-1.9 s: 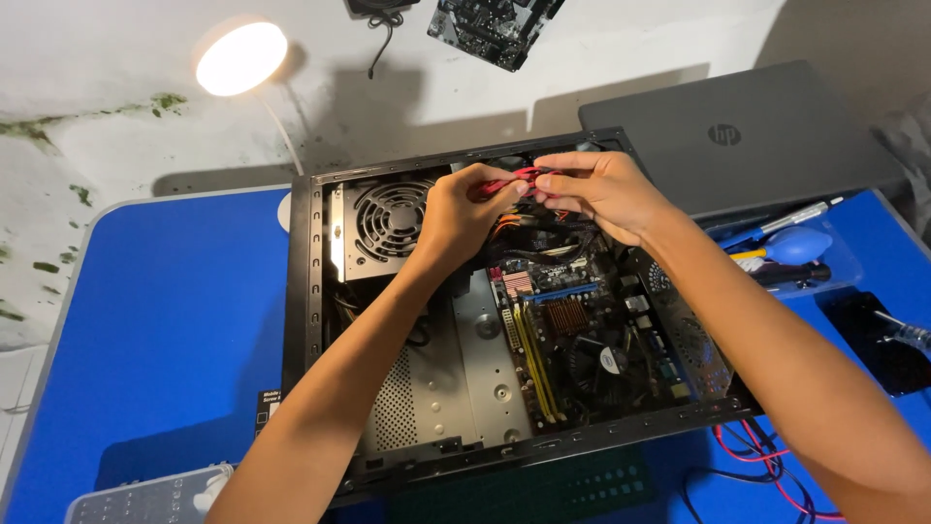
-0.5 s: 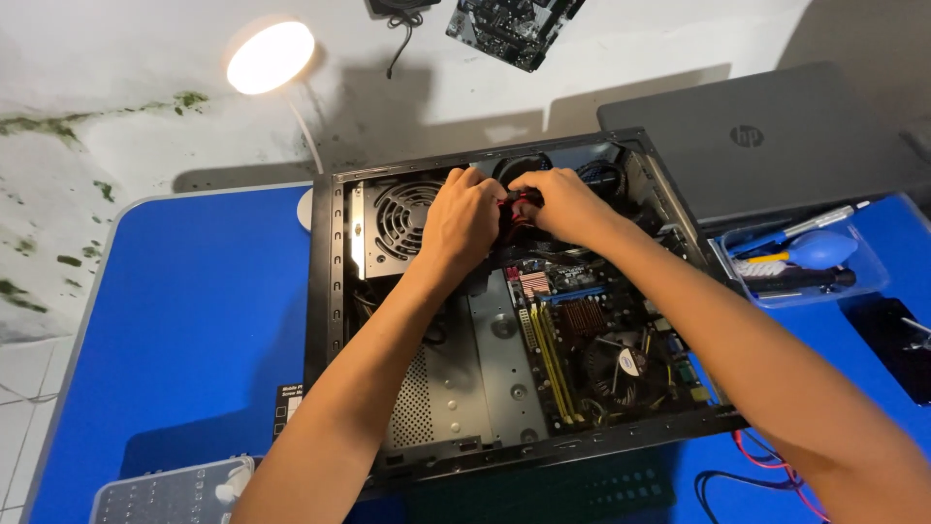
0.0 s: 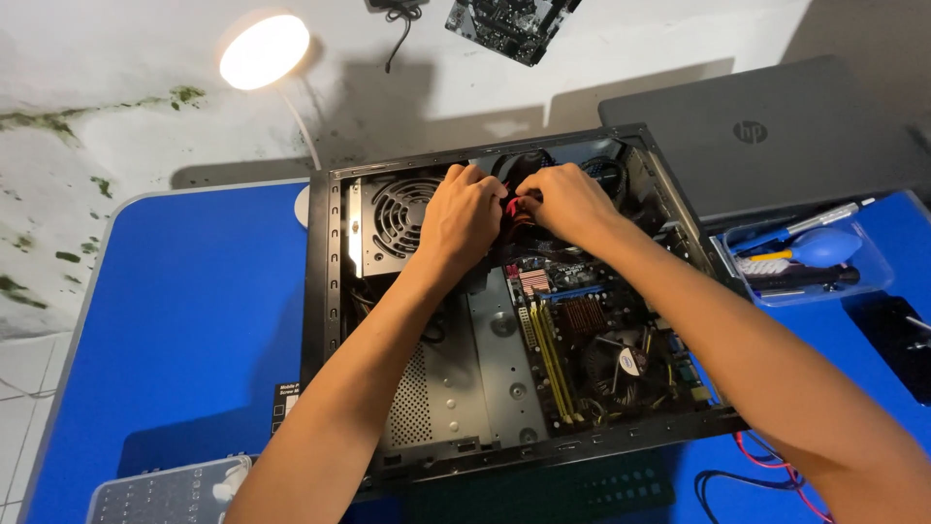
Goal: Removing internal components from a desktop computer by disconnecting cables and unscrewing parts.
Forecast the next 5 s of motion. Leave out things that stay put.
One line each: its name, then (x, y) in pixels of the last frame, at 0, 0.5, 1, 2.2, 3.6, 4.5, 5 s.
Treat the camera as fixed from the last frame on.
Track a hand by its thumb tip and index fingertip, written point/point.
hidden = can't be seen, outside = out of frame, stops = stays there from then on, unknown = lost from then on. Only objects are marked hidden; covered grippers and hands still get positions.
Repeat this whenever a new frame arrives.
black sleeved power cable bundle: (550, 247) (571, 232) (574, 218) (591, 212) (587, 207) (566, 178) (555, 166)
left hand: (494, 201)/(497, 198) (547, 260)/(546, 230) (525, 226)/(531, 221) (549, 252)/(557, 249) (518, 238)/(541, 224) (531, 243)/(532, 227) (541, 238)/(532, 223)
right hand: (526, 206)/(523, 203) (565, 176)/(559, 181) (590, 142)/(595, 168) (606, 165)/(635, 204) (630, 203)/(622, 183) (609, 153)/(605, 156) (596, 148)/(601, 162)

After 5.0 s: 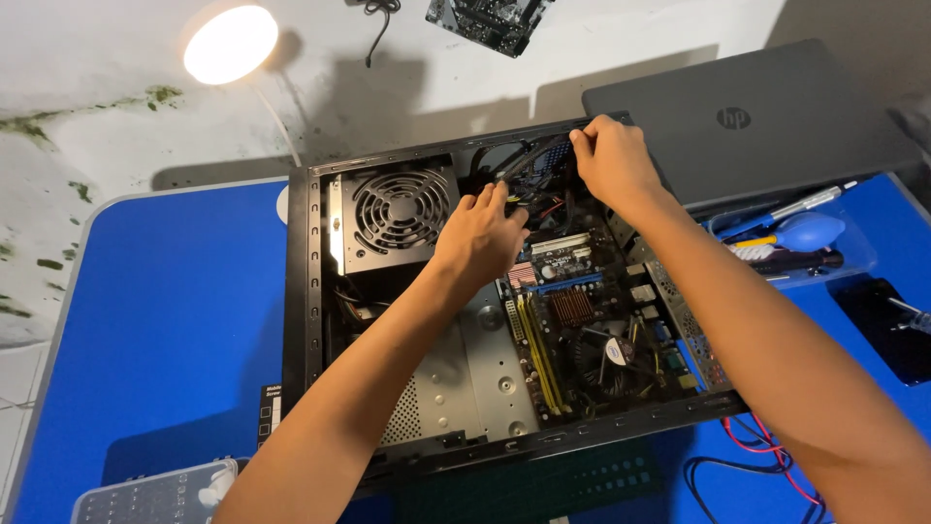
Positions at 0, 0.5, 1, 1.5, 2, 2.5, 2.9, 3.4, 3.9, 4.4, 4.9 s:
black sleeved power cable bundle: (535, 157) (540, 163) (542, 170) (532, 158) (536, 169) (543, 182) (549, 204) (534, 212) stops
left hand: (526, 231)/(517, 215) (522, 232)/(518, 216) (522, 235)/(524, 206) (519, 243)/(529, 209) (521, 242)/(540, 201) (525, 223)/(532, 209) (511, 234)/(507, 228) (508, 226)/(494, 237) (507, 224)/(495, 237) (503, 225)/(501, 229) (511, 222)/(501, 231)
right hand: (578, 138)/(585, 152) (582, 139)/(584, 155) (582, 149)/(582, 156) (570, 139)/(578, 158) (567, 152)/(571, 160) (583, 169)/(587, 190) (579, 216)/(598, 237) (544, 217)/(562, 227) (543, 225)/(545, 231) (545, 227)/(547, 227) (547, 218)/(555, 221)

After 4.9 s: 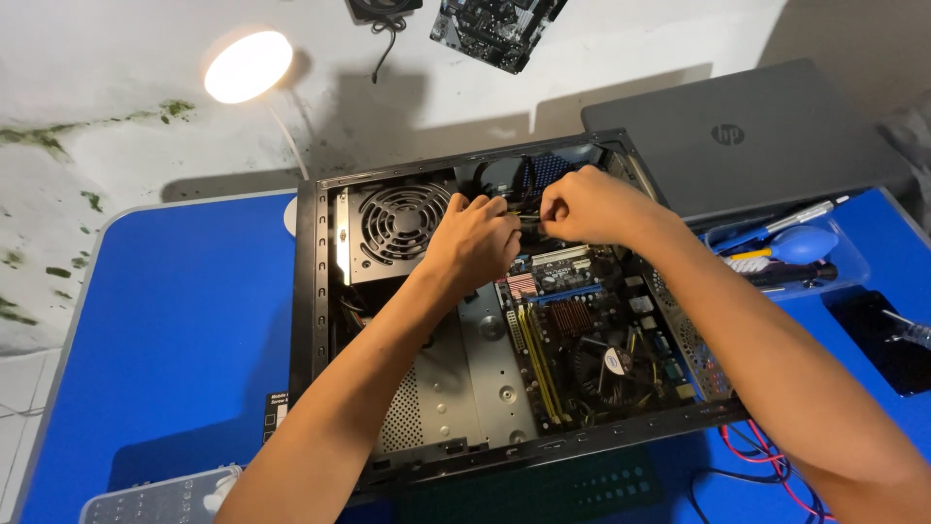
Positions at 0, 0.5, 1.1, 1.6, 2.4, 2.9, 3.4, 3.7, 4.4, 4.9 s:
black sleeved power cable bundle: (532, 226) (533, 231) (528, 230) (528, 234) (531, 225) (567, 222) stops
left hand: (512, 232)/(502, 240) (512, 256)/(510, 230) (508, 255)/(512, 229) (509, 258)/(511, 230) (500, 244)/(494, 238) (453, 255)/(444, 248) (378, 299)/(362, 302) (308, 339)/(291, 340) (245, 422)/(232, 423) (309, 458)/(274, 428)
right hand: (547, 229)/(555, 232) (538, 251)/(542, 223) (533, 246)/(532, 218) (535, 252)/(528, 211) (523, 255)/(520, 227) (453, 266)/(455, 243) (386, 305)/(378, 291) (319, 344)/(305, 329) (240, 436)/(240, 406) (271, 437)/(289, 407)

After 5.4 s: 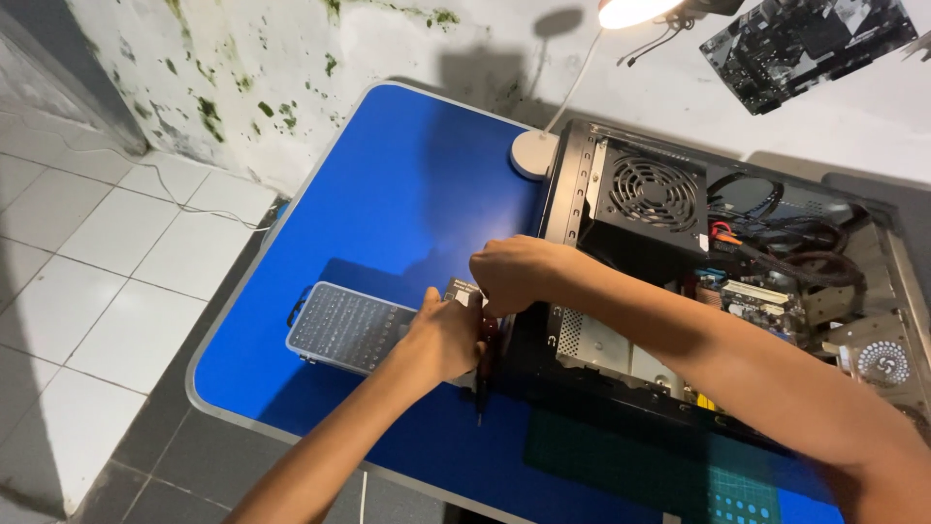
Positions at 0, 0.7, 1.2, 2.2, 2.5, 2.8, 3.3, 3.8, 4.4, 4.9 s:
black and silver precision screwdriver: (474, 323) (478, 307) (521, 268) (645, 154) (721, 147) (738, 153) (734, 146) (733, 152) (747, 171) (751, 170)
left hand: (489, 342)/(481, 305) (488, 319)/(477, 301) (465, 289)/(454, 271) (649, 177)/(651, 142) (723, 162)/(723, 133) (742, 172)/(745, 138) (697, 161)/(701, 152) (703, 185)/(718, 166) (706, 223)/(718, 197) (706, 226)/(719, 202)
right hand: (494, 309)/(506, 305) (494, 301)/(501, 292) (483, 272)/(480, 262) (601, 191)/(618, 185) (683, 168)/(687, 168) (705, 170)/(710, 164) (694, 165)/(707, 161) (693, 174)/(709, 168) (715, 189)/(730, 185) (723, 187)/(737, 193)

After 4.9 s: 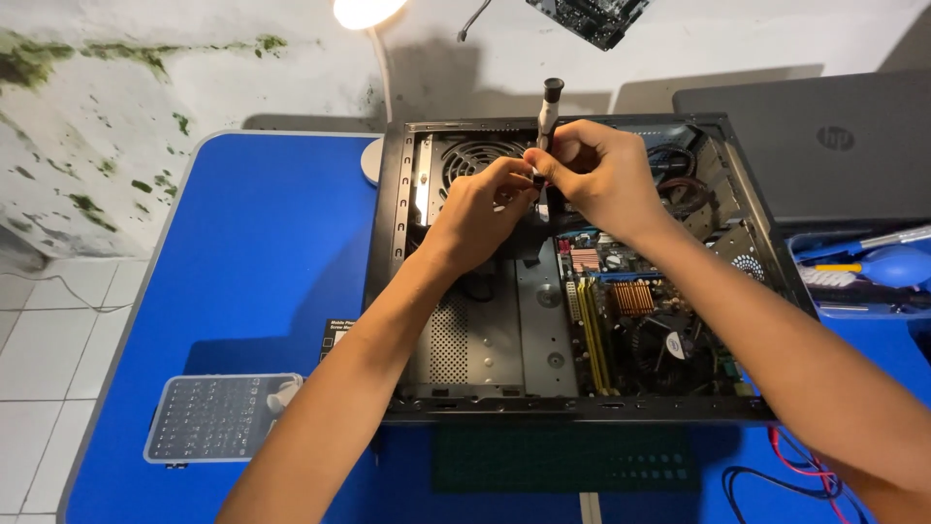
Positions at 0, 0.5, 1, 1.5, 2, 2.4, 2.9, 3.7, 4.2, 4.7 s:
left hand: (531, 198)/(533, 171) (542, 195)/(543, 174) (540, 196)/(535, 181) (539, 196)/(547, 179) (536, 198)/(541, 182) (542, 185)/(542, 170) (549, 180)/(547, 171) (555, 179)/(545, 161) stops

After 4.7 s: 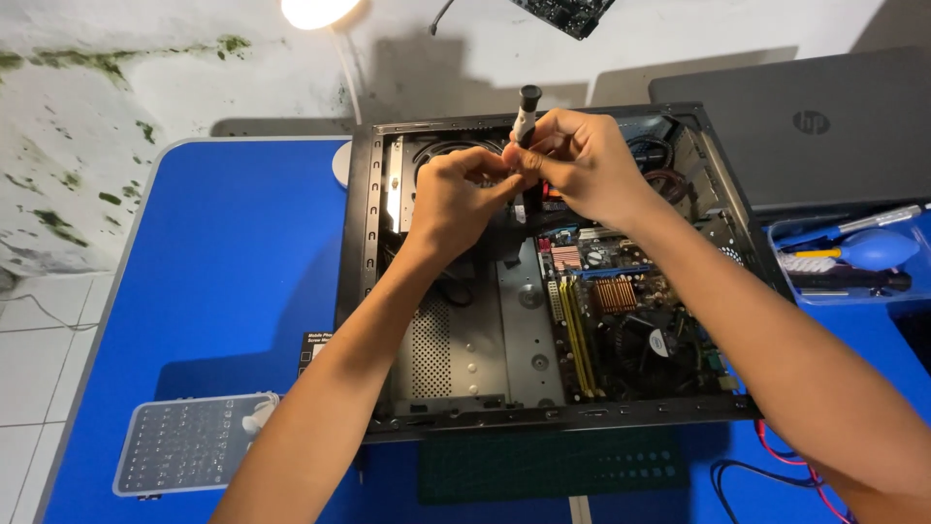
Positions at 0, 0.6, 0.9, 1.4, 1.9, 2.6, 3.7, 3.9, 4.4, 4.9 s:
right hand: (505, 152)/(513, 148) (494, 165)/(520, 152) (495, 155)/(513, 150) (505, 161)/(489, 156) (502, 151)/(528, 148) (505, 153)/(515, 149) (503, 157)/(506, 148) (504, 160)/(518, 141) (506, 160)/(516, 156) (516, 153)/(516, 145)

